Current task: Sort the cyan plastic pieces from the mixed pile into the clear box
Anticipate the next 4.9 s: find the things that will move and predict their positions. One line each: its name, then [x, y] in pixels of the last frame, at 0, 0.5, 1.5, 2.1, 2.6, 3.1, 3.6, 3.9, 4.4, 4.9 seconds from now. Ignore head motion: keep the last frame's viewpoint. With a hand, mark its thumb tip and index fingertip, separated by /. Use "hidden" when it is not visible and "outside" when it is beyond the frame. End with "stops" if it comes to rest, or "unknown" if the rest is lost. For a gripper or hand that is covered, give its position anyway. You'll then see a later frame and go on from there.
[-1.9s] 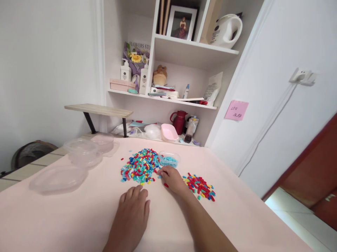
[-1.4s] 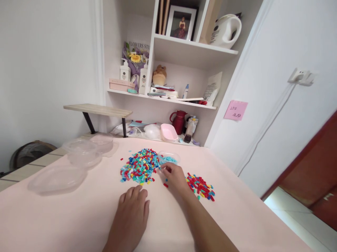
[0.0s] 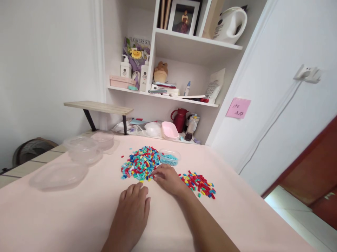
right hand: [156, 178]/[151, 176] [161, 170]/[153, 170] [159, 179]/[155, 181] [155, 182]/[151, 183] [155, 182]/[151, 183] [154, 182]/[151, 183] [173, 156]/[173, 156] [176, 156]/[176, 151] [173, 158]/[174, 149] [158, 176]/[150, 173]

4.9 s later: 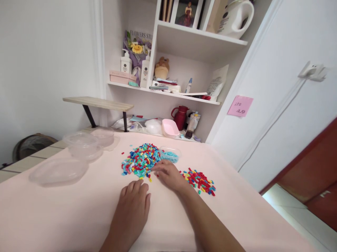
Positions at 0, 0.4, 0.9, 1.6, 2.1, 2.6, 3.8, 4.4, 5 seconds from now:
right hand: [158, 173]/[151, 170] [159, 175]/[148, 176] [152, 179]/[150, 176] [153, 179]/[152, 177] [172, 170]/[165, 168] [159, 173]/[149, 171] [159, 170]/[154, 170] [157, 173]/[153, 172] [161, 169]/[157, 168]

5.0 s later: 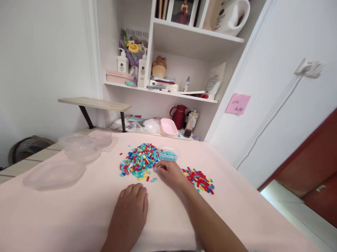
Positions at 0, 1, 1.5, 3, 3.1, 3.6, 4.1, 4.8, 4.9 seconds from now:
right hand: [159, 168]/[155, 168] [158, 162]/[152, 162] [154, 179]/[151, 174] [168, 152]/[165, 152] [162, 159]/[158, 159] [152, 173]/[148, 171] [152, 174]/[151, 172] stops

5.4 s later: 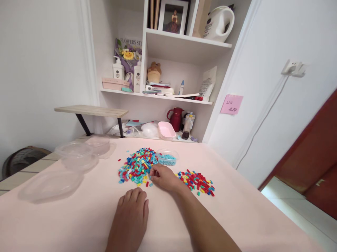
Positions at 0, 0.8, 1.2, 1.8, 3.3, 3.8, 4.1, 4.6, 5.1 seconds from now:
right hand: [154, 179]/[152, 178] [152, 182]/[151, 180] [152, 172]/[152, 172] [170, 153]/[167, 152] [154, 182]/[148, 179] [152, 183]/[150, 182] [151, 183]/[151, 183] [172, 151]/[173, 147] [161, 161]/[158, 161]

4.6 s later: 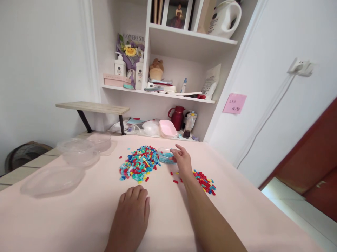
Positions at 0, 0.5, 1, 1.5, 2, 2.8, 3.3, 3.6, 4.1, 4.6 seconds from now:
right hand: [173, 149]/[175, 145] [162, 159]/[159, 159] [152, 171]/[140, 168] [144, 183]/[136, 185] [162, 162]/[155, 161] [152, 176]/[149, 169] [161, 169]/[154, 163] [166, 167]/[161, 165] [162, 168]/[156, 168] [161, 171]/[154, 170]

